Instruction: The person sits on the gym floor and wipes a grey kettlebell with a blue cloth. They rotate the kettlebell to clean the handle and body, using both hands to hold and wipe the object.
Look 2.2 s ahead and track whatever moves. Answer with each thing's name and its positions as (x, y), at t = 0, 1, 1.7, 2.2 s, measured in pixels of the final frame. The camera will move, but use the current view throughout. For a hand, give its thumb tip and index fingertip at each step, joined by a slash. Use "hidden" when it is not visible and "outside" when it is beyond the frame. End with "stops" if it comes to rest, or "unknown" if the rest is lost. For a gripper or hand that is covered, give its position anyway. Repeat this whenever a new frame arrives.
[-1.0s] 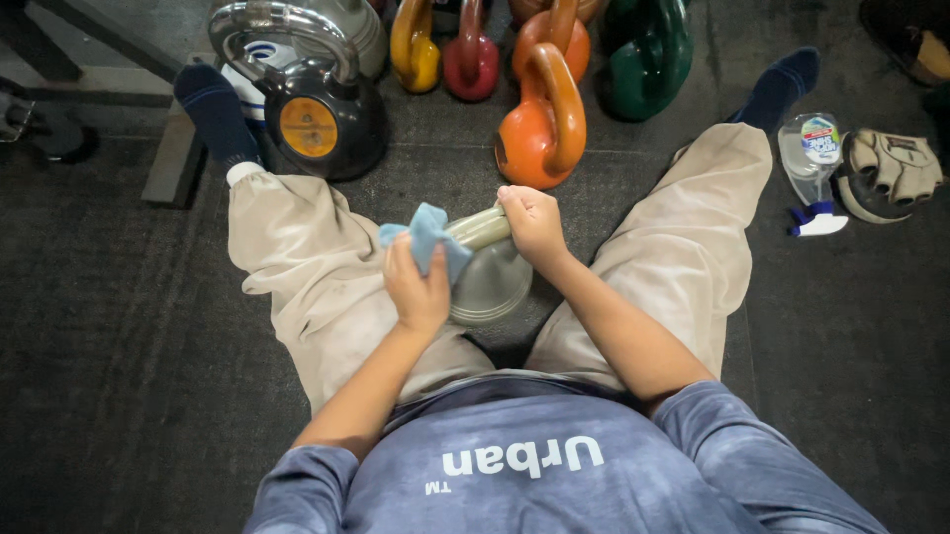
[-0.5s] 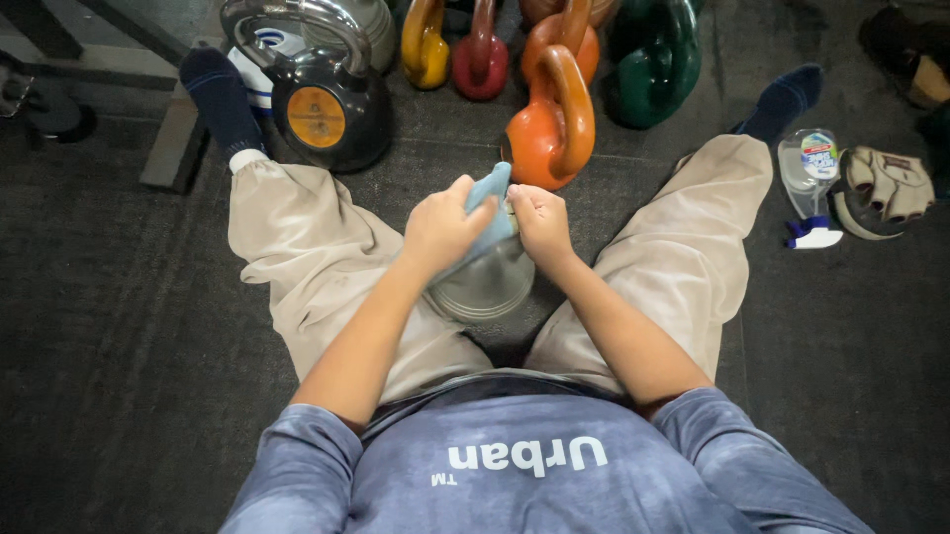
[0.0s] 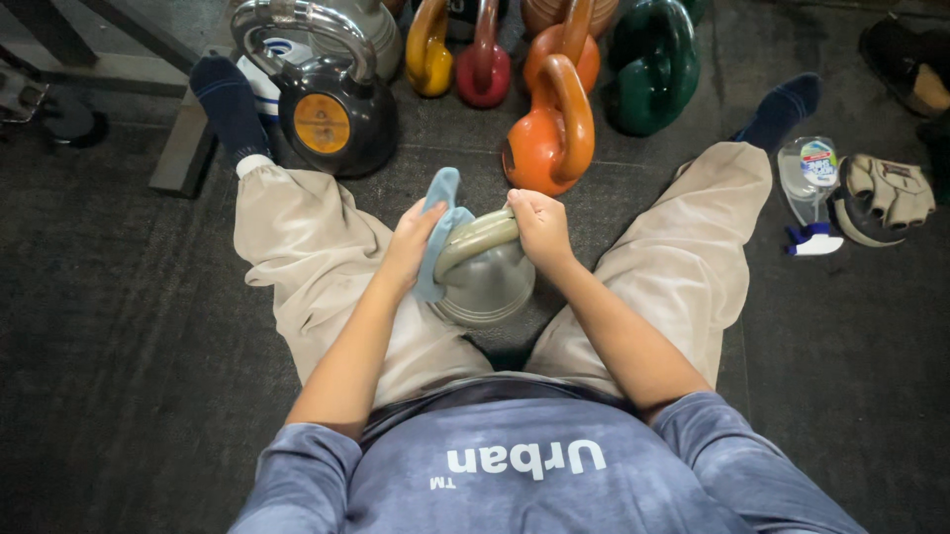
left hand: (444, 204)/(450, 197) (476, 194)/(483, 205) (492, 219)/(464, 216) (474, 199)/(476, 211)

